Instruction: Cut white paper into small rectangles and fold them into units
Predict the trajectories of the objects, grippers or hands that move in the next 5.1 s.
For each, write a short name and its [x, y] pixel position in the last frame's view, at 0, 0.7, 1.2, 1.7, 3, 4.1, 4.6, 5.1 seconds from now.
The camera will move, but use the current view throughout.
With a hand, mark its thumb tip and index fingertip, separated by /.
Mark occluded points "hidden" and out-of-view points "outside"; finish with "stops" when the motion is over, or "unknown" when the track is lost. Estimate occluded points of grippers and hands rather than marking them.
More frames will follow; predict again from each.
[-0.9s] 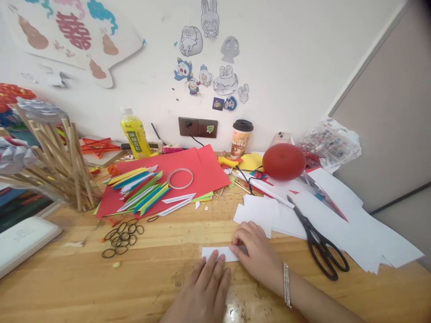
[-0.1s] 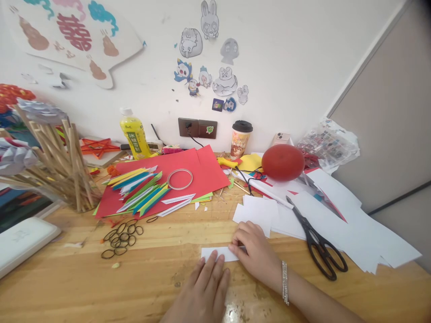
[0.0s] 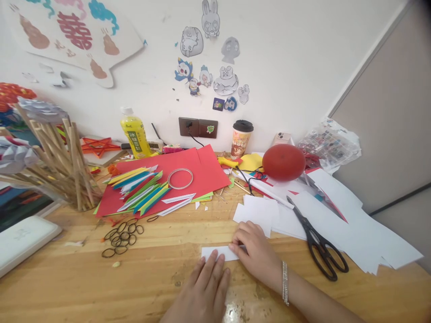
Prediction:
small white paper rectangle: [222, 254] [222, 254] [222, 254] [223, 253] [225, 250] [217, 263] [221, 265] [222, 263]
left hand: [223, 293]/[229, 272] [222, 294]/[229, 271] [219, 296]/[231, 271] [218, 297]/[231, 271] [207, 269]/[217, 257] [212, 277]/[223, 264] [216, 283]/[221, 273] [219, 288]/[226, 276]
right hand: [231, 243]/[236, 250] [230, 242]/[235, 253] [232, 244]/[234, 251] [237, 253]/[238, 242] [240, 261]/[242, 250] [236, 306]/[225, 274] [223, 291]/[232, 282] [226, 300]/[227, 273]

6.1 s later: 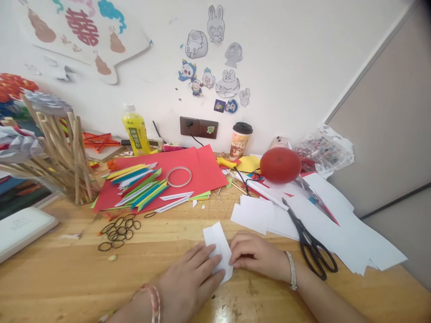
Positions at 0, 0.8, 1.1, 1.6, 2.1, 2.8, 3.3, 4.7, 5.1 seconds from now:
small white paper rectangle: [218, 252] [217, 249] [217, 250] [217, 249] [217, 249] [216, 266] [228, 281] [231, 283] [232, 282]
left hand: [216, 279]/[226, 273] [213, 285]/[232, 275] [213, 287]/[234, 276] [213, 287]/[234, 273] [214, 288]/[231, 273] [219, 294]/[236, 291] unknown
right hand: [231, 267]/[229, 270] [229, 264]/[229, 262] [229, 263]/[230, 262] [228, 265]/[230, 262] [228, 260]/[232, 257] [224, 253]/[230, 243] [228, 251]/[236, 244] [229, 253]/[221, 251] [229, 243]/[230, 250]

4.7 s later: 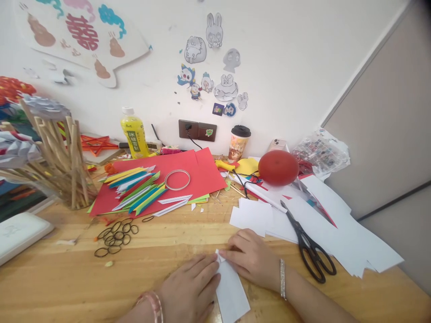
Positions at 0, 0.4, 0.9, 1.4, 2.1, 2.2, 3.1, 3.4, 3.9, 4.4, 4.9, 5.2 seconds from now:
small white paper rectangle: [230, 289] [231, 288] [231, 289] [231, 291] [232, 291] [232, 291] [231, 269] [218, 250] [219, 253] stops
left hand: [215, 299]/[222, 279] [215, 299]/[223, 281] [219, 301]/[225, 283] [219, 300]/[223, 282] [219, 302]/[222, 282] [220, 303]/[223, 281] [208, 287]/[221, 280] [209, 290]/[222, 285] [207, 286]/[221, 275] [207, 293]/[222, 278] [211, 297]/[227, 280] [209, 286]/[226, 280]
right hand: [228, 258]/[220, 255] [228, 247]/[229, 254] [226, 260]/[222, 262] [226, 260]/[225, 264] [226, 261]/[220, 258] [226, 264]/[219, 257] [234, 259]/[233, 248] [225, 274]/[219, 261] [223, 270]/[226, 268] [225, 270]/[230, 268] [226, 267]/[228, 268] [230, 259]/[226, 246]

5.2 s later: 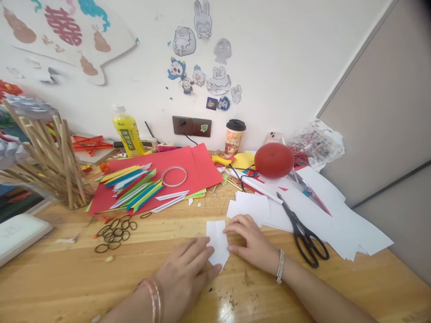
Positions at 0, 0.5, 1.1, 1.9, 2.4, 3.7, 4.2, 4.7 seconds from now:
small white paper rectangle: [218, 244] [207, 243] [211, 252] [212, 250] [211, 248] [212, 247] [206, 270] [212, 280]
left hand: [207, 275]/[224, 269] [196, 250]/[199, 240] [206, 266]/[212, 266] [212, 278]/[221, 277] [210, 274]/[211, 277] [210, 281]/[220, 273] [223, 305]/[231, 301] [204, 286]/[212, 288]
right hand: [227, 250]/[223, 238] [227, 266]/[218, 257] [227, 254]/[221, 263] [221, 264]/[223, 262] [220, 261]/[223, 262] [225, 251]/[225, 249] [216, 259]/[221, 239] [223, 264]/[221, 230]

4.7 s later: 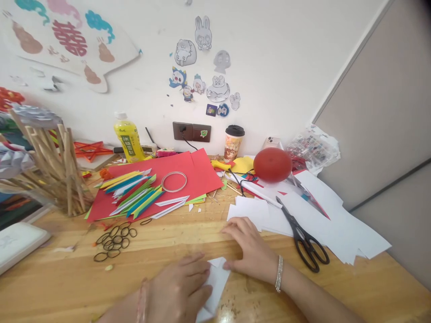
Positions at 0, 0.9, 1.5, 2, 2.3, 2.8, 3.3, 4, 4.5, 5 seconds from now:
small white paper rectangle: [213, 287] [228, 280] [228, 282] [228, 281] [229, 282] [229, 280] [231, 283] [233, 284] stops
left hand: [206, 294]/[214, 296] [215, 308]/[225, 286] [204, 305]/[222, 277] [207, 310]/[226, 280] [208, 309]/[226, 280] [213, 294]/[221, 273] unknown
right hand: [224, 271]/[221, 235] [227, 258]/[217, 253] [228, 259]/[218, 256] [228, 261]/[219, 256] [224, 257]/[221, 257] [226, 249]/[221, 253] [222, 253]/[221, 258] [227, 253]/[225, 256] [226, 260]/[228, 264] [227, 261]/[229, 265]

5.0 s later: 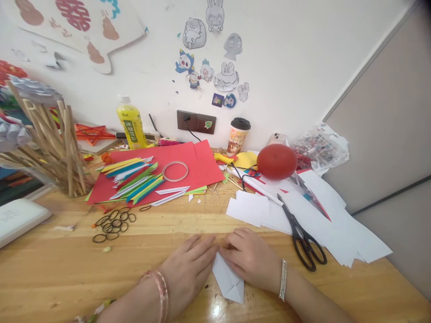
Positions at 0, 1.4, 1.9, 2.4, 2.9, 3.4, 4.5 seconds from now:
small white paper rectangle: [228, 277] [213, 246] [213, 244] [213, 243] [213, 242] [211, 243] [203, 261]
left hand: [209, 269]/[218, 259] [203, 254]/[199, 267] [202, 250]/[201, 260] [202, 244]/[200, 253] [200, 243]/[200, 250] [201, 255]/[210, 251] [197, 269]/[207, 232]
right hand: [224, 252]/[225, 256] [224, 251]/[226, 255] [224, 250]/[228, 252] [224, 247]/[229, 251] [224, 245]/[229, 250] [223, 246]/[227, 244] [218, 274]/[204, 259]

